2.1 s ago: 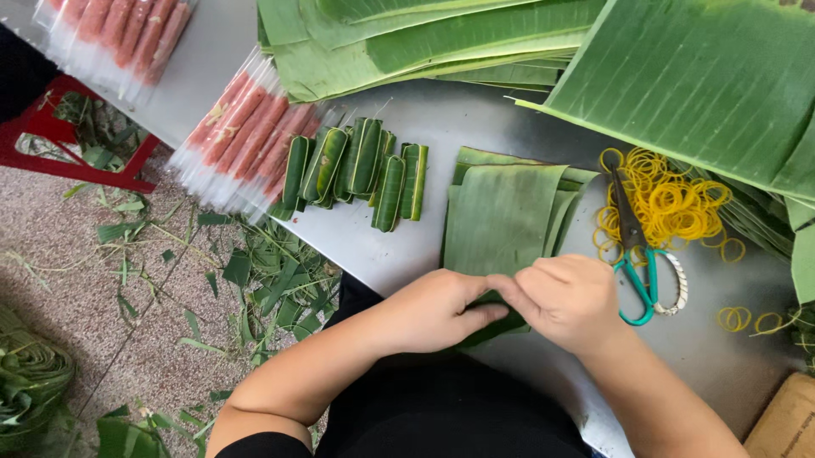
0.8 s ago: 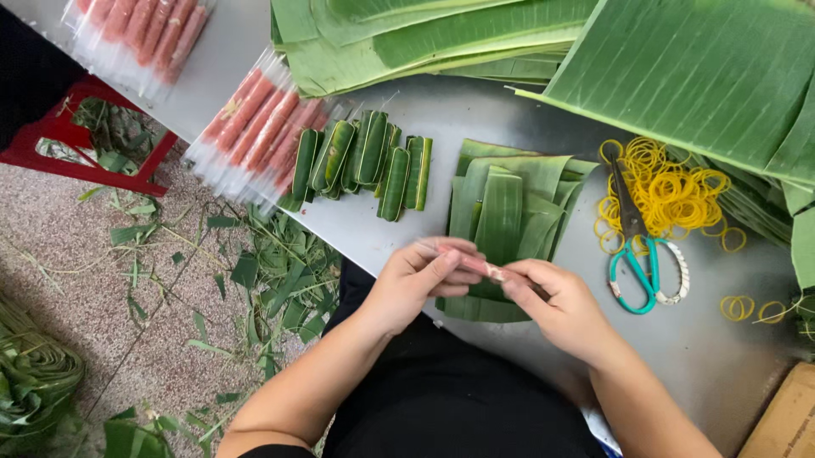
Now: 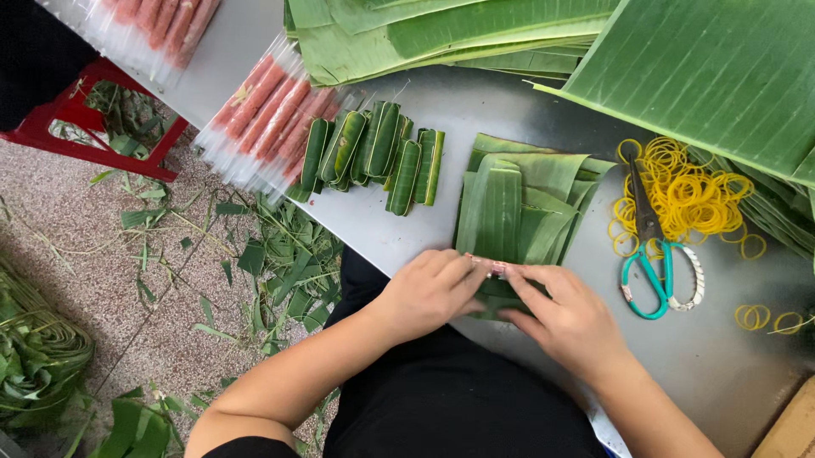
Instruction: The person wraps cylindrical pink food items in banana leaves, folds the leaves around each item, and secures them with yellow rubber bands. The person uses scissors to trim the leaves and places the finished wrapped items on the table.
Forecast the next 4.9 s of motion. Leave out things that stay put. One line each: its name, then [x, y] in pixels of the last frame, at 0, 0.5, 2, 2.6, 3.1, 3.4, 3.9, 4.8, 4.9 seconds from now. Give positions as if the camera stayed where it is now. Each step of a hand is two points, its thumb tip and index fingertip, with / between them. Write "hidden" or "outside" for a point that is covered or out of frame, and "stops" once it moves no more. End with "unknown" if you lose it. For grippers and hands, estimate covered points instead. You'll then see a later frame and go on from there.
banana leaf wrapper: [512, 229] [512, 229] [515, 227] [523, 223] [524, 206] [526, 195] [517, 240] [534, 256] [535, 279]
left hand: [478, 299]/[480, 266] [496, 270]/[504, 248] [489, 271]/[490, 260] [500, 264]/[497, 246] [493, 241]/[499, 219] [497, 226]/[507, 174] [514, 274]/[526, 235] [513, 305]/[517, 234] [511, 296]/[525, 244]
right hand: [508, 311]/[512, 274] [517, 274]/[520, 246] [518, 275]/[523, 257] [514, 270]/[518, 242] [518, 242]/[522, 217] [522, 226]/[529, 188] [529, 254]/[512, 209] [518, 304]/[515, 244] [514, 312]/[516, 249]

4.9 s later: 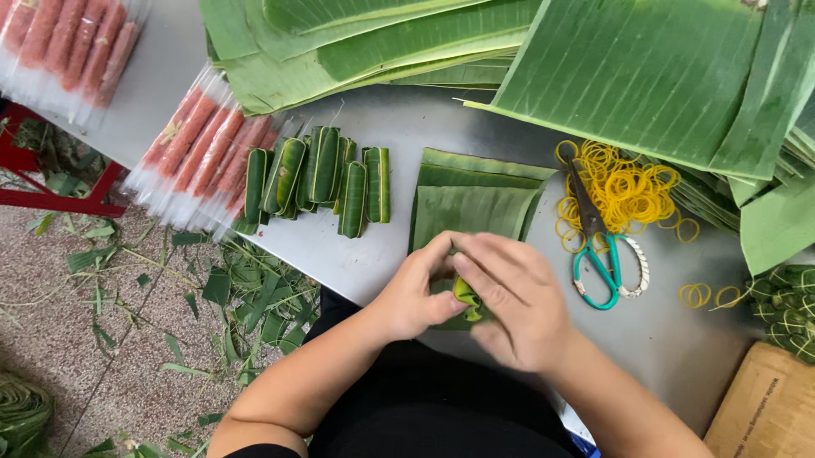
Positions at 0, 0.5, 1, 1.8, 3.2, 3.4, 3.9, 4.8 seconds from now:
banana leaf wrapper: [467, 298] [475, 300] [482, 302] [483, 302] [434, 267] [464, 300] [467, 280] [348, 152]
yellow rubber band: hidden hidden hidden hidden [481, 278] [479, 262] [490, 299] hidden
large banana leaf with brown blemish: [649, 76] [649, 76] [649, 76] [649, 76] [649, 76] [649, 76] [649, 76] [661, 61]
left hand: [466, 305]/[479, 250] [450, 285]/[489, 313] [457, 330]/[494, 257] [482, 351]/[476, 249] [462, 302]/[401, 220] [479, 326]/[442, 260] [474, 331]/[476, 223] [374, 237]/[381, 181]
right hand: [469, 322]/[465, 259] [460, 298]/[464, 278] [499, 268]/[483, 262] [621, 162]/[634, 173] [540, 291]/[496, 281] [480, 274]/[464, 236] [488, 293]/[469, 253] [708, 144]/[735, 99]

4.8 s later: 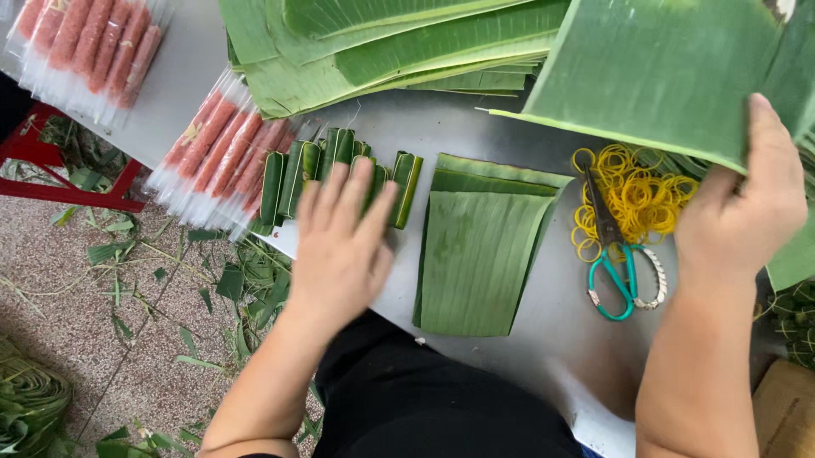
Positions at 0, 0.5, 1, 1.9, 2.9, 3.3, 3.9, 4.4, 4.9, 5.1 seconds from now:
banana leaf wrapper: [360, 159] [357, 195] stops
large banana leaf with brown blemish: [675, 74] [486, 126] [510, 132] [720, 106] stops
folded banana leaf piece: hidden hidden hidden [514, 264] [470, 295] [463, 247] [462, 253] [471, 254] [470, 252] [472, 247]
pink sausage in plastic wrap: hidden hidden hidden hidden hidden hidden [408, 277] [470, 289] hidden hidden
left hand: [384, 242]/[392, 187] [458, 186]/[473, 168] [371, 200]/[378, 201] [476, 270]/[501, 271] [447, 305]/[450, 275] [200, 131]/[178, 113] [402, 279]/[403, 266] [440, 287]/[430, 289] [459, 304]/[462, 284] [457, 297]/[463, 282]
right hand: [723, 157]/[751, 112] [538, 233]/[536, 197] [577, 229]/[579, 206] [519, 276]/[504, 240] [481, 300]/[473, 272] [450, 310]/[429, 284] [460, 315]/[451, 277] [501, 299]/[506, 303] [481, 308]/[481, 284] [479, 307]/[478, 282]

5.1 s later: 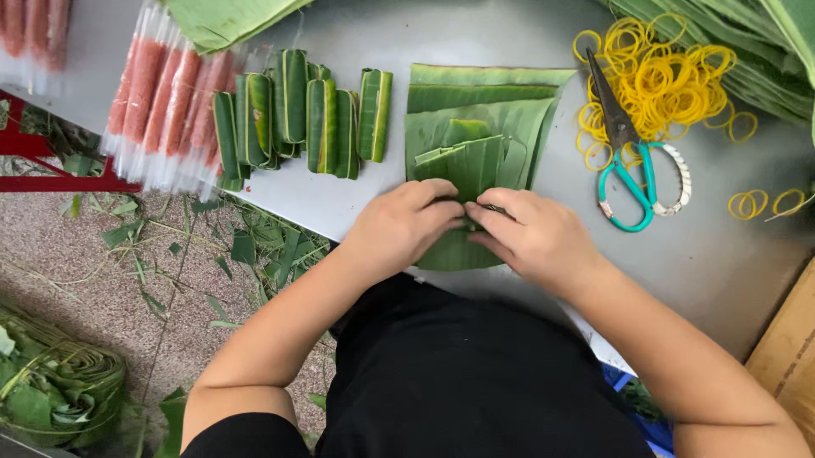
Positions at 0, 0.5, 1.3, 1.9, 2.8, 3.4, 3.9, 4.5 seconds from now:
folded banana leaf piece: [461, 172] [462, 175] [454, 194] [455, 209] hidden hidden hidden hidden
banana leaf wrapper: [471, 178] [471, 178] [471, 178] [471, 178] [476, 180] [474, 153] [460, 189] [488, 245]
left hand: [450, 231]/[455, 213] [455, 221]/[461, 205] [449, 282]/[460, 260] [451, 267]/[463, 242] [460, 211]/[461, 186] [461, 169]/[462, 119] [472, 210]/[472, 150] [482, 271]/[486, 179]
right hand: [476, 237]/[472, 211] [482, 221]/[478, 202] [486, 225]/[478, 195] [489, 270]/[473, 220] [481, 217]/[480, 183] [490, 173]/[484, 139] [489, 201]/[484, 146] [498, 292]/[498, 202]

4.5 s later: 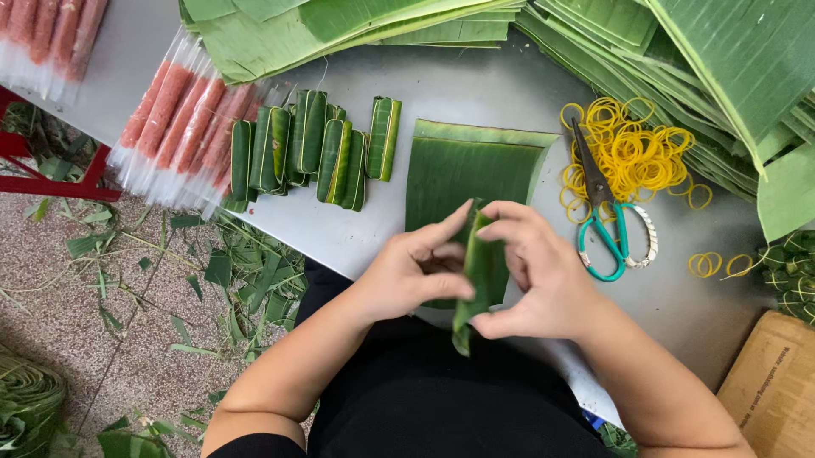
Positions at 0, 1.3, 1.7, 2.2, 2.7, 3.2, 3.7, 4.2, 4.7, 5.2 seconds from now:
banana leaf wrapper: [475, 274] hidden [486, 291] [487, 310] [492, 323] [481, 285] [446, 267] [448, 258] [419, 223] [453, 283]
yellow rubber band: hidden hidden hidden hidden hidden hidden [496, 263] [476, 265] [449, 262] [492, 280]
left hand: [468, 297]/[475, 214] [465, 306]/[500, 262] [464, 334]/[494, 242] [477, 344]/[490, 246] [482, 352]/[496, 270] [490, 325]/[472, 236] [422, 315]/[464, 219] [456, 308]/[445, 204] [424, 256]/[440, 188] [485, 322]/[440, 233]
right hand: [481, 318]/[486, 235] [450, 330]/[458, 284] [502, 255]/[486, 244] [502, 272]/[495, 256] [508, 291]/[501, 278] [551, 237]/[547, 228] [521, 259]/[517, 257] [489, 305]/[483, 303] [475, 333]/[477, 319] [486, 298]/[460, 263]

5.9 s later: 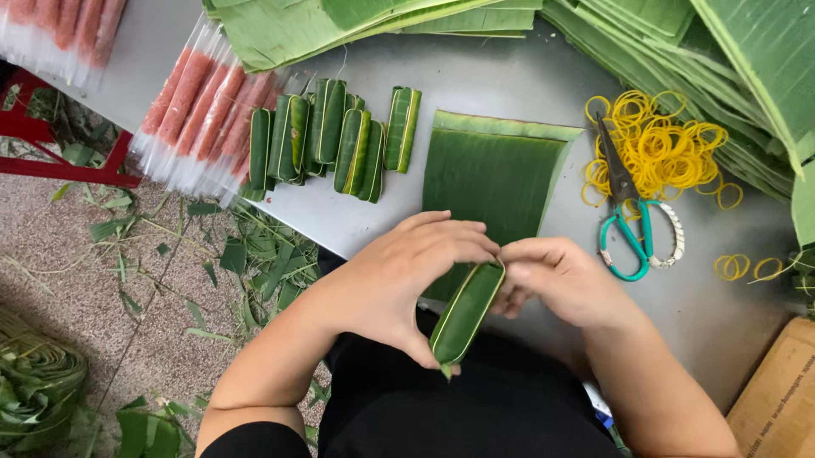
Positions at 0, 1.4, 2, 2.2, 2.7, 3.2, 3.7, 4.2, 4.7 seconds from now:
large banana leaf with brown blemish: [764, 70] [764, 70] [764, 70] [772, 11] [720, 53] [440, 151] [762, 46] [787, 29] [787, 29]
banana leaf wrapper: [466, 313] [298, 115] stops
rectangular banana leaf sheet: [488, 204] [496, 220] [480, 212] [479, 219] stops
thin banana leaf scrap: hidden hidden [422, 392] [350, 308] [309, 219] [309, 219] [309, 219] hidden hidden
torn banana leaf piece: hidden hidden hidden hidden hidden hidden [63, 209] [374, 237] [441, 263]
left hand: [450, 369]/[486, 252] [450, 243]/[454, 218] [446, 234]/[419, 171] [440, 254]/[423, 193] [300, 221]/[273, 174] [416, 194]/[435, 173] [121, 236]/[177, 242] [296, 283]/[299, 263] [400, 198]/[447, 196]
right hand: [517, 260]/[489, 264] [555, 244]/[535, 227] [529, 295]/[532, 247] [728, 74]/[784, 14] [808, 156]/outside [530, 206]/[510, 195] outside/[778, 103] [684, 105]/[631, 99] [481, 285]/[436, 263]

